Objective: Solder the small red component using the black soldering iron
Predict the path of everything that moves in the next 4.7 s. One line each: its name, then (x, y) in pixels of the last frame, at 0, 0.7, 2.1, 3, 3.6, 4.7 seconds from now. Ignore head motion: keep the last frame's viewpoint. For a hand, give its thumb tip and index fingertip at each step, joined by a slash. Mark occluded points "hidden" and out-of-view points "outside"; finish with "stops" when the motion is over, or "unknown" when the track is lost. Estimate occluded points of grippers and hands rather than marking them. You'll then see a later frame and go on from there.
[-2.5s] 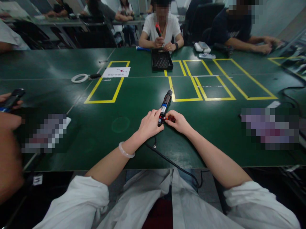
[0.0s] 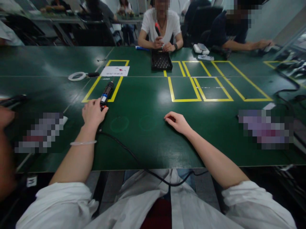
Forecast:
left hand: (108, 107)/(101, 100) (106, 106)/(103, 105) (164, 124)/(165, 112) (162, 124)/(160, 121) (162, 122)/(162, 121) (161, 122)/(160, 119)
right hand: (167, 119)/(165, 120) (167, 120)/(165, 120) (164, 125)/(161, 123) stops

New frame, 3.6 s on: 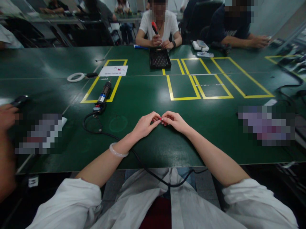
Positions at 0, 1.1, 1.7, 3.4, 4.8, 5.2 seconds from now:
black corded soldering tool with blue label: (103, 97) (103, 97) (103, 97) hidden (162, 105) (156, 104)

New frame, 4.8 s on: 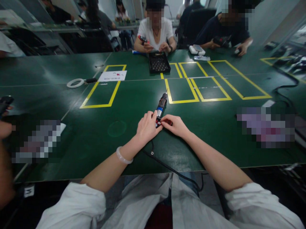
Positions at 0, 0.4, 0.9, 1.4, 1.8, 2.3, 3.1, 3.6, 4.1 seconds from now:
black corded soldering tool with blue label: (161, 109) (154, 108) (103, 101) (90, 101) (89, 101) (90, 103) stops
left hand: (161, 124)/(157, 112) (151, 122)/(148, 109) (106, 112)/(96, 106) (96, 113)/(87, 107) (91, 109)/(86, 108) (156, 118)/(157, 109) (161, 125)/(159, 122) stops

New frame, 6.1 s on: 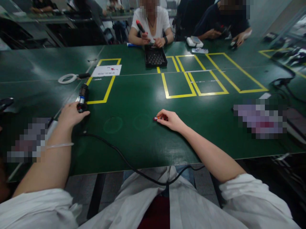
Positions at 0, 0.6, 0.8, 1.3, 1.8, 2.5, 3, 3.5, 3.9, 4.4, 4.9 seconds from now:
black corded soldering tool with blue label: (82, 99) (102, 99) (110, 100) (150, 102) (157, 105) (157, 105) (157, 105) (157, 103) (157, 102) (157, 103) (136, 99)
right hand: (158, 121)/(158, 119) (157, 121)/(158, 119) (157, 121)/(158, 119) (160, 117)/(161, 116) (161, 117)/(162, 116) (160, 118)/(161, 116) (160, 118)/(160, 117) (163, 118)/(158, 114) stops

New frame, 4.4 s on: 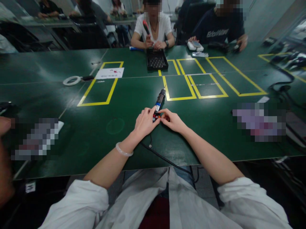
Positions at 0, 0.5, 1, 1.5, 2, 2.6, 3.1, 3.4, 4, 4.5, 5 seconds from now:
black corded soldering tool with blue label: (158, 106) (138, 101) (95, 99) (86, 99) stops
left hand: (158, 119)/(156, 107) (138, 113)/(135, 103) (99, 108)/(92, 102) (93, 108)/(85, 107) (122, 102)/(122, 101) (158, 117)/(161, 113) (159, 120)/(159, 120) (160, 122)/(159, 119) (159, 119)/(158, 120) stops
right hand: (162, 120)/(158, 114) (162, 120)/(158, 114) (162, 120)/(158, 115) (162, 120)/(159, 116) (161, 121)/(159, 117) (158, 123)/(159, 121) (159, 122)/(160, 120) stops

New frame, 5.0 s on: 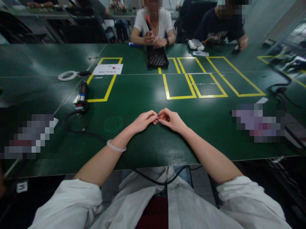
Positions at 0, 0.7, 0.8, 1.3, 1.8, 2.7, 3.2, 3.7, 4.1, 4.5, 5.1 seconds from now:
right hand: (159, 121)/(159, 117) (159, 119)/(160, 117) (160, 120)/(159, 117) (159, 120)/(159, 117) (160, 120)/(159, 117) (160, 120)/(159, 117) (160, 120)/(159, 118) (159, 119)/(159, 118) (160, 114)/(162, 121) (161, 114)/(162, 121) (158, 120)/(160, 118)

